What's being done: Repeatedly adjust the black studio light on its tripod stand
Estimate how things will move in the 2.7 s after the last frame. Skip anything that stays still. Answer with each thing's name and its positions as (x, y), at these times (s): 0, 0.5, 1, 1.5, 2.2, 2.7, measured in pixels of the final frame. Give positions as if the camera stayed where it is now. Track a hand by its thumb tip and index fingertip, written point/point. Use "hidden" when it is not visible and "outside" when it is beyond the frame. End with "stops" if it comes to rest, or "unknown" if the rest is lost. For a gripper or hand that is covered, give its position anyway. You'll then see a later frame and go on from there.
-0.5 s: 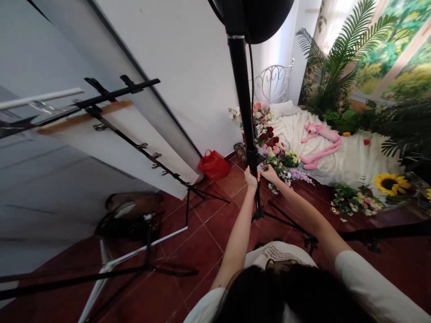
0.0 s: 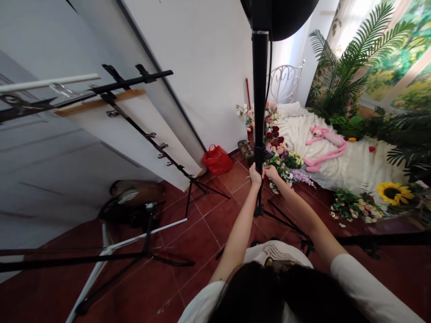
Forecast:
black dome-reflector studio light on tripod stand: (259, 97) (258, 96) (258, 94) (259, 95) (230, 116) (230, 116)
right hand: (259, 168)/(262, 171) (265, 169)/(262, 176) (264, 169)/(265, 175) (268, 177)/(267, 183) (339, 242)/(340, 245) (366, 261)/(362, 261)

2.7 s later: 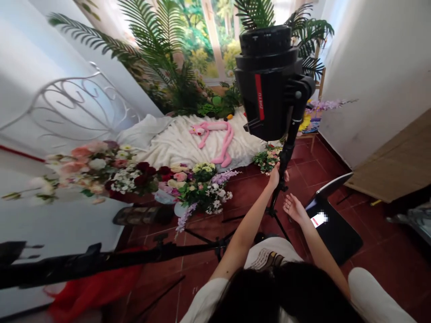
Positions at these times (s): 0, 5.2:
black red-striped LED studio light on tripod stand: (273, 90) (269, 134)
right hand: (289, 194)/(288, 196) (288, 188)/(292, 187)

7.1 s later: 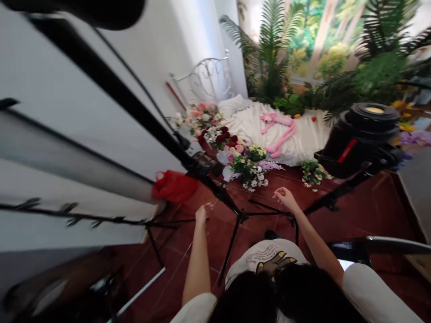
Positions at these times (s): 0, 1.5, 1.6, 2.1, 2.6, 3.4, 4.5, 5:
black dome-reflector studio light on tripod stand: (138, 112) (168, 100) (167, 100) (166, 102) (167, 102) (169, 101) (169, 106) (174, 106)
left hand: (211, 198)/(212, 197) (197, 180)/(216, 183) (197, 180)/(216, 184) (201, 180)/(215, 183) stops
right hand: (274, 192)/(277, 193) (228, 183)/(222, 182) (226, 183)/(221, 182) (224, 183)/(221, 184) (223, 183)/(216, 184) (227, 181)/(222, 184) (238, 191)/(229, 188) (176, 175)/(179, 166)

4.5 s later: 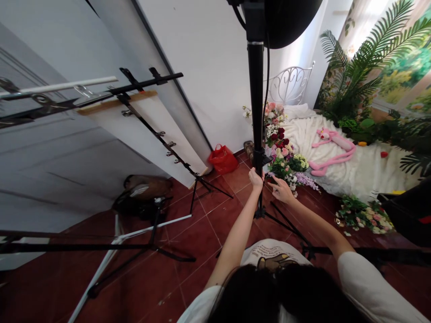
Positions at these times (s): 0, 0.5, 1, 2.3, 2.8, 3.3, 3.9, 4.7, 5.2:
black dome-reflector studio light on tripod stand: (257, 100) (256, 102) (257, 106) (258, 116) (258, 116) (258, 116) (257, 117) (259, 116) (257, 120)
right hand: (274, 190)/(268, 183) (247, 154)/(248, 148) (247, 163)/(254, 166) (267, 172)/(264, 171) (266, 171)/(270, 172) (262, 171)/(263, 171) (265, 171)/(267, 171) (264, 172)/(266, 171) (273, 200)/(276, 199)

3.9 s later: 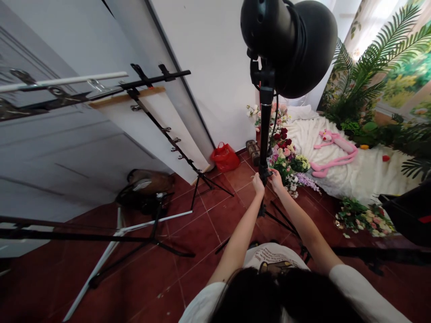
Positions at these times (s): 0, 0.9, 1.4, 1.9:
right hand: (268, 170)/(270, 170) (267, 171)/(269, 170) (275, 198)/(277, 198) (318, 242)/(319, 247)

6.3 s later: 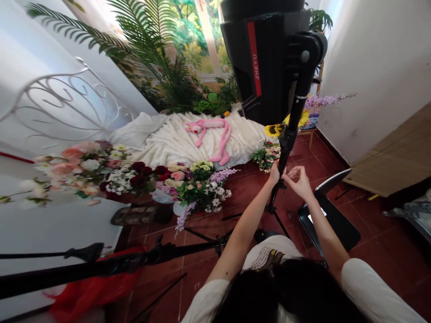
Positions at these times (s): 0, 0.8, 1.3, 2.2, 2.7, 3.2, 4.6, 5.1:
black dome-reflector studio light on tripod stand: (47, 278) (47, 278) (47, 278) (47, 278) (47, 278) (47, 278) outside outside
left hand: (276, 156)/(283, 169) (277, 156)/(283, 170) (277, 156)/(283, 171) (276, 156)/(284, 169) (277, 156)/(283, 170) (272, 177)/(275, 180) (161, 246)/(155, 250) (163, 245)/(157, 250)
right hand: (283, 177)/(292, 171) (280, 184)/(291, 192) (285, 181)/(288, 194) (277, 185)/(287, 192) (281, 183)/(287, 191) (275, 192)/(281, 199) unknown

